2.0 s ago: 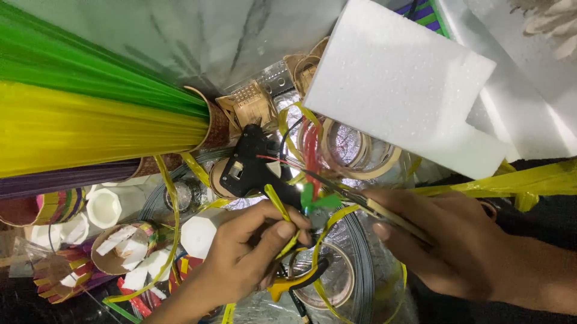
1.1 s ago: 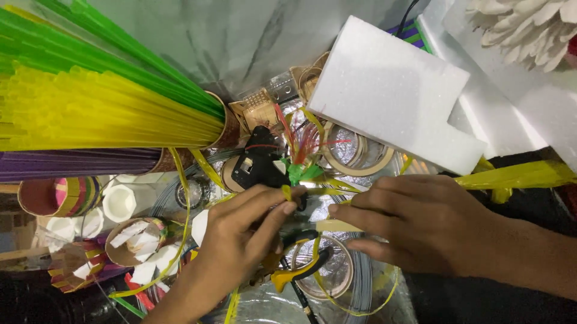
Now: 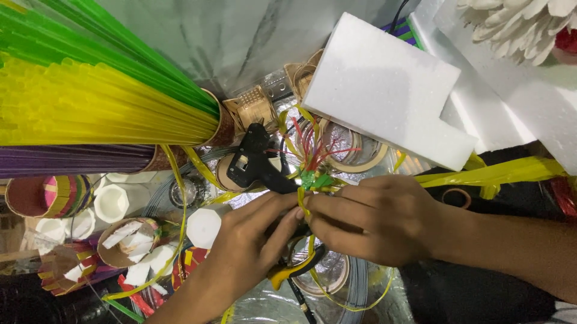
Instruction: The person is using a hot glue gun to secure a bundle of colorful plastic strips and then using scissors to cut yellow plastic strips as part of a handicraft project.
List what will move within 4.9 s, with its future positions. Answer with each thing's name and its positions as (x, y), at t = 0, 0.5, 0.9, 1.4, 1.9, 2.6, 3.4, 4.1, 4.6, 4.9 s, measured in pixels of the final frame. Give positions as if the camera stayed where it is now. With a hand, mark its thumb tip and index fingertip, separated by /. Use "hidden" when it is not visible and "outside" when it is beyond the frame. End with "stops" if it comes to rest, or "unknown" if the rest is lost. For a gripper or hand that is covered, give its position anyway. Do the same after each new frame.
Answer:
flower-like bundle of colorful plastic strips: (312, 169) (301, 174) (304, 175) (321, 171) (293, 176) (297, 176) (305, 180) (313, 183) (288, 176) (273, 168)
short yellow straw piece: (302, 200) (303, 213) (287, 199) (300, 204) (300, 208) (296, 201) (300, 218) (304, 218) (293, 207) (279, 209)
left hand: (298, 215)/(306, 197) (296, 223)/(303, 214) (292, 222)/(293, 219) (303, 227)/(307, 225) (303, 225)/(303, 228) (298, 216)/(299, 215) (293, 226)/(301, 212) (299, 226)/(305, 209) (285, 216)/(294, 215) (268, 216)/(278, 213)
right hand: (321, 221)/(313, 219) (315, 223)/(315, 221) (311, 218)/(312, 214) (312, 212)/(307, 200) (306, 218)/(298, 198) (319, 220)/(308, 220) (322, 242)/(314, 234) (328, 242)/(316, 232) (319, 230)/(311, 231) (352, 214)/(348, 206)

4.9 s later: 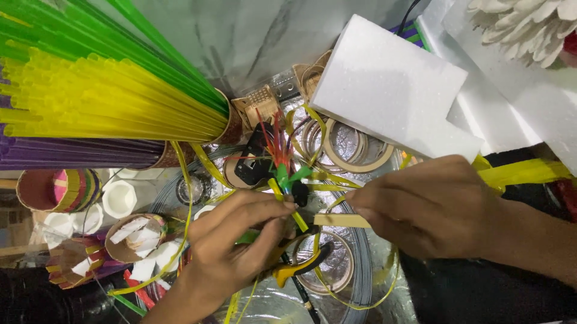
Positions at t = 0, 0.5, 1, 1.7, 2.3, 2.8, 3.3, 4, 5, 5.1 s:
flower-like bundle of colorful plastic strips: (283, 165) (274, 162) (273, 161) (276, 164) (264, 162) (246, 159) (229, 166) (249, 154) (250, 156) (259, 153)
short yellow straw piece: (288, 205) (283, 199) (282, 195) (289, 207) (286, 207) (266, 203) (264, 198) (268, 196) (260, 200) (260, 198)
black-handled scissors: hidden (389, 198) (393, 198) (397, 198) (415, 258) (330, 245) (323, 232) (329, 231) (328, 237) (328, 238)
left hand: (278, 212)/(288, 209) (271, 208)/(282, 203) (274, 205)/(282, 201) (281, 217)/(288, 211) (281, 221)/(288, 208) (265, 226)/(277, 209) (264, 214)/(274, 198) (262, 218)/(278, 201) (267, 211)/(274, 195) (278, 209)/(261, 211)
right hand: (361, 210)/(357, 203) (309, 254)/(302, 248) (386, 209)/(361, 197) (443, 227)/(412, 201) outside/(432, 261) outside/(336, 276) (346, 300)/(331, 234) (347, 303)/(325, 236) (348, 308)/(327, 237) (347, 307)/(327, 241)

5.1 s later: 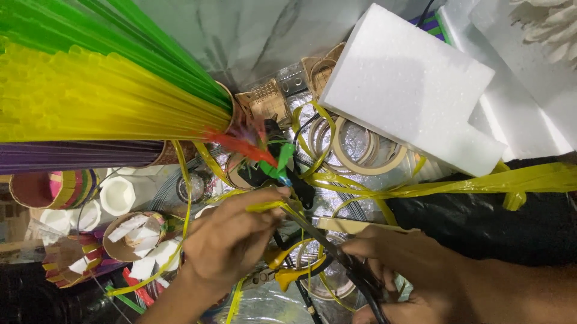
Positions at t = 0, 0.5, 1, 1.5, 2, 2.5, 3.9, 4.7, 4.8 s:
flower-like bundle of colorful plastic strips: (266, 157) (257, 160) (274, 153) (279, 154) (280, 154) (291, 153) (295, 155) (299, 157) (299, 157)
short yellow straw piece: (266, 206) (271, 206) (271, 203) (276, 204) (274, 203) (275, 204) (275, 205) (278, 210) (277, 210)
black-handled scissors: (343, 257) (345, 256) (342, 254) (340, 255) (338, 252) (341, 244) (342, 240) stops
left hand: (286, 218)/(268, 221) (284, 214)/(287, 225) (298, 227)/(294, 223) (300, 223)/(298, 224) (301, 222)/(298, 221) (298, 226)/(300, 211) (301, 224)/(303, 214) (305, 228)/(307, 221) (305, 229)/(308, 222)
right hand: (357, 323)/(337, 253) (357, 320)/(334, 250) (348, 314)/(338, 247) (349, 321)/(334, 252) (339, 315)/(340, 243) (345, 295)/(339, 236) (347, 281)/(346, 226) (350, 276)/(351, 227) (349, 274)/(353, 227)

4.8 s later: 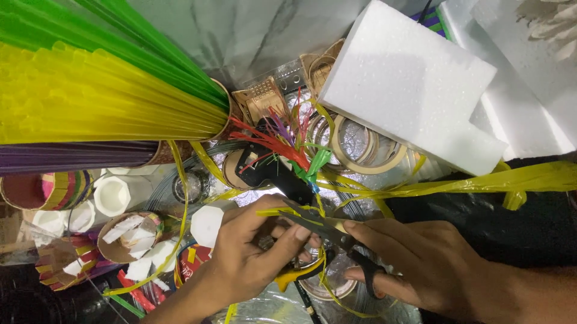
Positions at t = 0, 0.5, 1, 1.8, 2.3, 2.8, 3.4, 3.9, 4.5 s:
flower-like bundle of colorful plastic strips: (298, 157) (290, 158) (296, 159) (290, 165) (278, 164) (262, 157) (161, 217) (197, 205) (224, 273)
short yellow straw piece: (276, 212) (279, 214) (286, 213) (286, 217) (307, 225) (238, 220) (192, 304) (261, 237) (276, 266)
black-handled scissors: (344, 242) (346, 249) (345, 246) (350, 256) (365, 268) (369, 287) (371, 289) (390, 270) (383, 292)
left hand: (305, 231)/(307, 224) (301, 230)/(305, 219) (307, 233)/(309, 223) (310, 234)/(307, 231) (306, 225)/(287, 213) (285, 222)/(282, 208) (248, 238)/(245, 226) (191, 189)/(243, 188) (264, 233)/(254, 230)
right hand: (349, 276)/(352, 228) (352, 294)/(358, 239) (348, 291)/(352, 234) (362, 316)/(351, 248) (370, 315)/(353, 269) outside/(365, 274) outside/(355, 279) outside/(377, 270) outside/(369, 276)

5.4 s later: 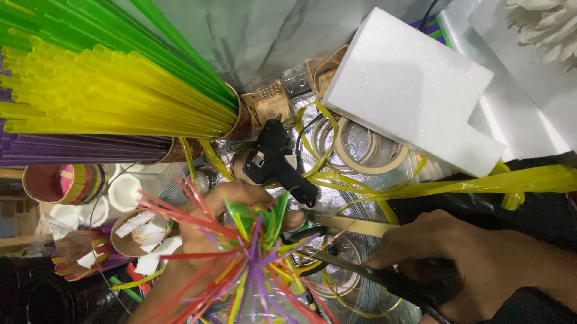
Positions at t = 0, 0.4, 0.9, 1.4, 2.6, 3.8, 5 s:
flower-like bundle of colorful plastic strips: (252, 254) (267, 258) (265, 266) (260, 276) (217, 170) (248, 146) (254, 150)
short yellow straw piece: hidden hidden hidden (299, 252) (271, 242) (292, 197) (296, 202)
black-handled scissors: (379, 276) (380, 280) (380, 280) (383, 285) (389, 279) (387, 258) (385, 257)
left hand: (233, 215)/(262, 203) (252, 237)/(270, 211) (270, 232)/(277, 220) (293, 227)/(269, 218) (249, 213)/(249, 197) (269, 199)/(282, 173) (271, 201)/(281, 174)
right hand: (395, 305)/(369, 271) (386, 293)/(368, 272) (387, 293)/(373, 271) (394, 320)/(369, 282) outside/(377, 268) (416, 317)/(369, 258) (412, 318)/(373, 247)

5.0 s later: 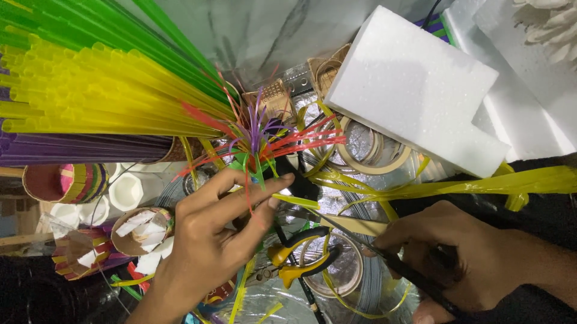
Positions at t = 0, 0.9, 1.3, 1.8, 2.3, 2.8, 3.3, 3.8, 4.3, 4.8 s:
flower-like bundle of colorful plastic strips: (254, 148) (258, 153) (256, 154) (254, 159) (253, 159) (250, 175) (251, 175) (252, 174) (258, 172) (267, 167)
short yellow straw piece: (297, 201) (299, 203) (298, 203) (298, 212) (301, 216) (305, 218) (306, 219) (306, 218) (307, 217) (308, 213)
left hand: (271, 199)/(282, 172) (273, 202)/(286, 176) (271, 200)/(284, 176) (282, 213)/(286, 180) (278, 204)/(293, 184) (263, 223)/(271, 199) (268, 219)/(273, 203) (261, 225)/(269, 204) (264, 222)/(275, 199) (268, 203)/(293, 185)
right hand: (412, 318)/(374, 247) (407, 313)/(370, 250) (409, 314)/(368, 249) (409, 319)/(370, 250) (415, 316)/(374, 246) (410, 318)/(372, 256) (409, 320)/(365, 264) (417, 319)/(369, 259) (420, 321)/(368, 262) (420, 320)/(365, 263)

